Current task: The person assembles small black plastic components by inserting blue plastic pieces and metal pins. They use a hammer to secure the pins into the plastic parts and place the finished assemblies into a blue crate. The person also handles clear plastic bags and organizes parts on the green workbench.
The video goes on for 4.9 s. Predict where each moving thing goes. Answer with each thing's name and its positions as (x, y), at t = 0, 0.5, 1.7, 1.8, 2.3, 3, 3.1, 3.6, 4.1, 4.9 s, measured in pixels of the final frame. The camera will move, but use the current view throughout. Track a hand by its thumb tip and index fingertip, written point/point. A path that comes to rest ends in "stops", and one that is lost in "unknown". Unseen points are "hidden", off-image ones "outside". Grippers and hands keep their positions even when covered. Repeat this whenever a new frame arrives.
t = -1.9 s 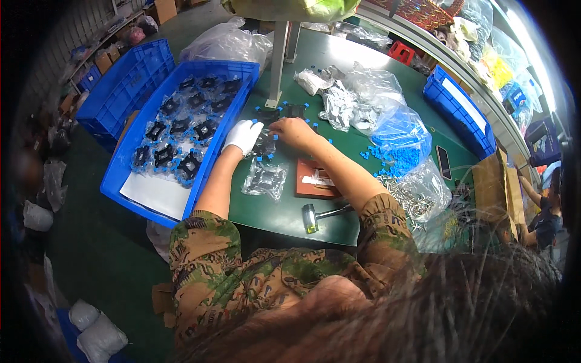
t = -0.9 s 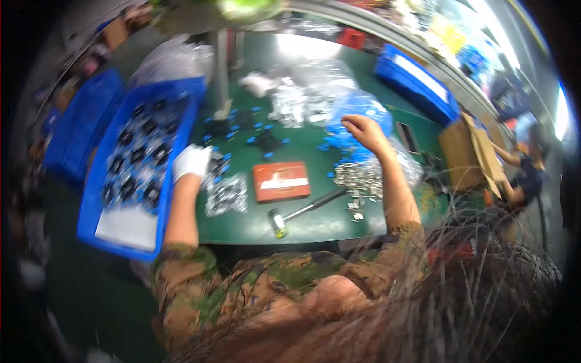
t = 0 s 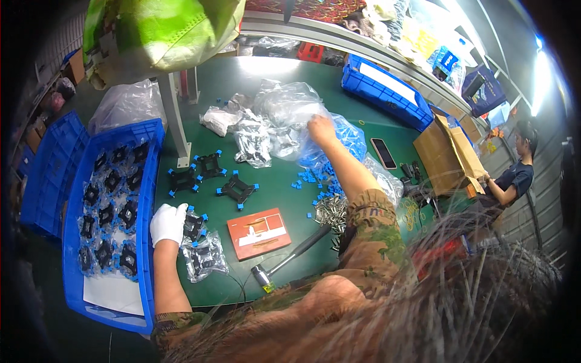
black bracket with blue corners: (238, 189) (238, 189) (206, 167) (150, 179) (166, 213) (183, 214) (184, 214) (186, 217) (189, 217) (195, 217)
small clear plastic bag: hidden (282, 146) (241, 151) (202, 169) (185, 231) (193, 229) (193, 229) (193, 229) (193, 229) hidden
left hand: (183, 208)/(175, 218) (182, 199)/(175, 193) (200, 168)/(199, 164) (143, 183)/(135, 175) (155, 205)/(154, 195) (173, 211)/(166, 202) (174, 210)/(166, 201) (178, 212)/(171, 197) (178, 209)/(179, 197) (189, 211)/(188, 202)
right hand: (310, 127)/(311, 125) (299, 145)/(290, 146) (247, 167)/(240, 163) (213, 195)/(210, 188) (203, 243)/(199, 236) (221, 238)/(212, 231) (220, 238)/(212, 231) (217, 234)/(211, 228) (239, 220)/(236, 215) (248, 217)/(245, 212)

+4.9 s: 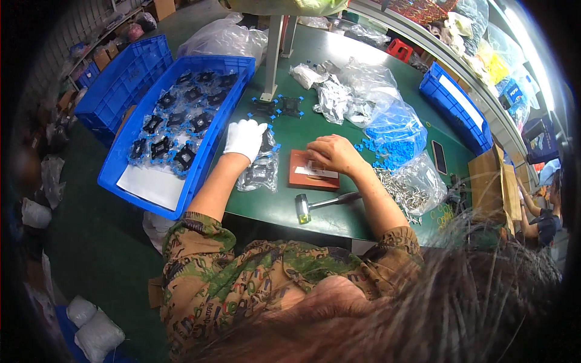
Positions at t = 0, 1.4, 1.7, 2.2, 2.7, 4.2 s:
small clear plastic bag: hidden (379, 98) (371, 111) (344, 106) (260, 113) (245, 155)
left hand: (261, 135)/(262, 129) (252, 133)/(252, 122) (250, 134)/(250, 124) (270, 118)/(254, 96) (251, 119)/(248, 116) (237, 131)/(236, 130)
right hand: (312, 154)/(311, 150) (383, 101)/(389, 91) (380, 106)/(382, 109) (363, 100)/(356, 103) (381, 105)/(381, 106) (262, 144)/(258, 142)

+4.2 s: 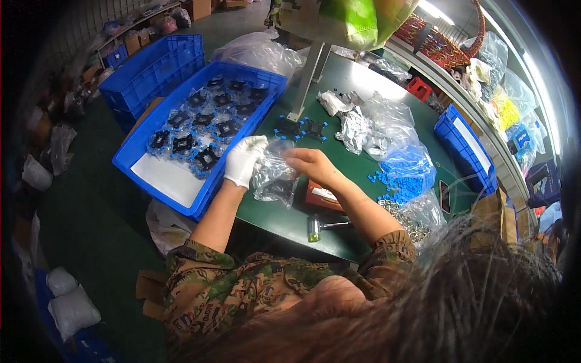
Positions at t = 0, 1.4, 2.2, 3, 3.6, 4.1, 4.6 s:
black bracket with blue corners: (289, 128) (291, 129) (277, 143) (282, 152) (284, 153) stops
left hand: (264, 144)/(264, 142) (285, 119)/(287, 120) (278, 136)/(274, 127) (278, 145)/(274, 140) (281, 151)/(277, 146) (280, 145)/(277, 142) (282, 147)/(284, 143)
right hand: (287, 160)/(283, 157) (288, 171)/(284, 158) (285, 171)/(279, 158) (307, 172)/(301, 165) (318, 170)/(314, 163) (335, 171)/(331, 165) (335, 174)/(330, 167)

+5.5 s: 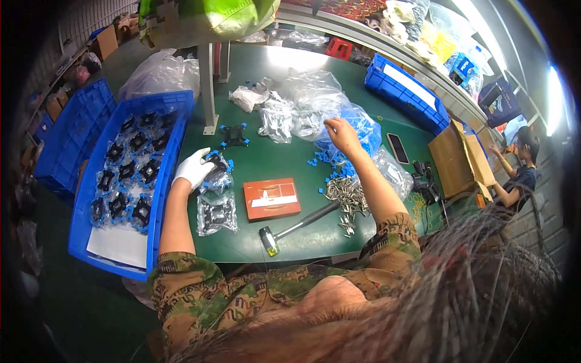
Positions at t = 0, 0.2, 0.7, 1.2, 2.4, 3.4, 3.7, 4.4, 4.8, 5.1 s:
black bracket with blue corners: (234, 135) (234, 135) (234, 135) (234, 135) (228, 124) (210, 166) stops
small clear plastic bag: hidden hidden (275, 117) (217, 175) (207, 174) (213, 182) (213, 182) (213, 182) (213, 182) hidden
left hand: (211, 166)/(208, 150) (210, 168)/(206, 154) (202, 160)/(199, 151) (215, 173)/(208, 166) (224, 119)/(221, 114) (202, 166)/(200, 153) (199, 165)/(200, 152) (203, 164)/(206, 152) (202, 162)/(206, 156) (198, 161)/(205, 153)
right hand: (327, 127)/(325, 123) (332, 116)/(334, 108) (282, 125)/(277, 124) (232, 175)/(224, 169) (234, 181)/(216, 175) (239, 173)/(233, 177) (239, 170)/(237, 176) (238, 170)/(236, 175) (236, 172)/(232, 176) (228, 173)/(225, 173)

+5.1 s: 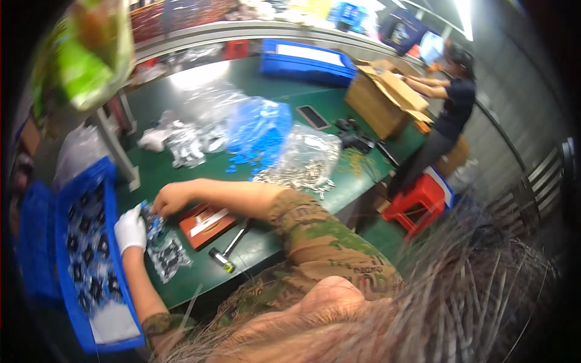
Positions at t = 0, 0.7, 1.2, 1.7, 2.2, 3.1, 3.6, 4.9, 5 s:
black bracket with blue corners: (149, 219) (146, 218) (148, 217) (145, 215) (128, 216) (139, 214) (143, 217) (148, 218) (149, 218)
left hand: (137, 217)/(140, 206) (135, 214)/(134, 204) (138, 216)/(137, 206) (135, 216)/(134, 205) (129, 211)/(127, 199) (128, 214)/(127, 203) (132, 217)/(130, 207) (137, 217)/(139, 208) (137, 218)/(139, 208)
right hand: (165, 215)/(164, 216) (165, 215)/(165, 218) (167, 214)/(167, 217) (185, 206)/(176, 204) (233, 206)/(226, 200) (234, 211)/(228, 206) (239, 215)/(232, 211) (245, 216)/(237, 215) (246, 216)/(237, 216)

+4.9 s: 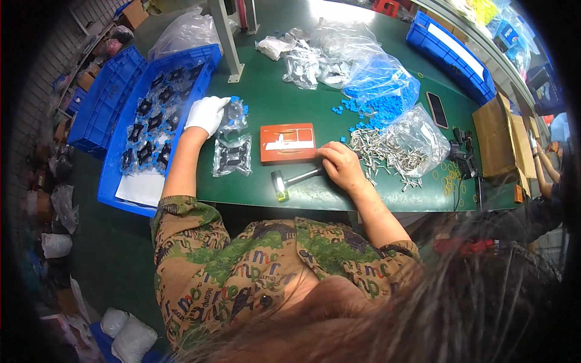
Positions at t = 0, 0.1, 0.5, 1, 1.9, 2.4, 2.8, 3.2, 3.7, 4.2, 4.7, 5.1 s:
black bracket with blue corners: (231, 113) (232, 113) (231, 115) (232, 115) (203, 118) (232, 119) (232, 116) (232, 115) stops
left hand: (220, 108)/(227, 101) (220, 108)/(226, 101) (219, 110)/(222, 103) (219, 112)/(221, 103) (199, 112)/(198, 102) (225, 114)/(225, 105) (224, 115)/(222, 108) (223, 113)/(220, 107) (223, 111)/(223, 104) (221, 107)/(225, 99) stops
right hand: (327, 158)/(319, 152) (326, 158)/(319, 153) (319, 139)/(311, 132) (249, 118)/(259, 117) (246, 110)/(259, 112) (243, 114)/(255, 114) (241, 110)/(248, 113) (243, 109)/(246, 113) (247, 108)/(245, 113) (246, 112)/(244, 116) (244, 112)/(244, 117) (244, 102)/(243, 106)

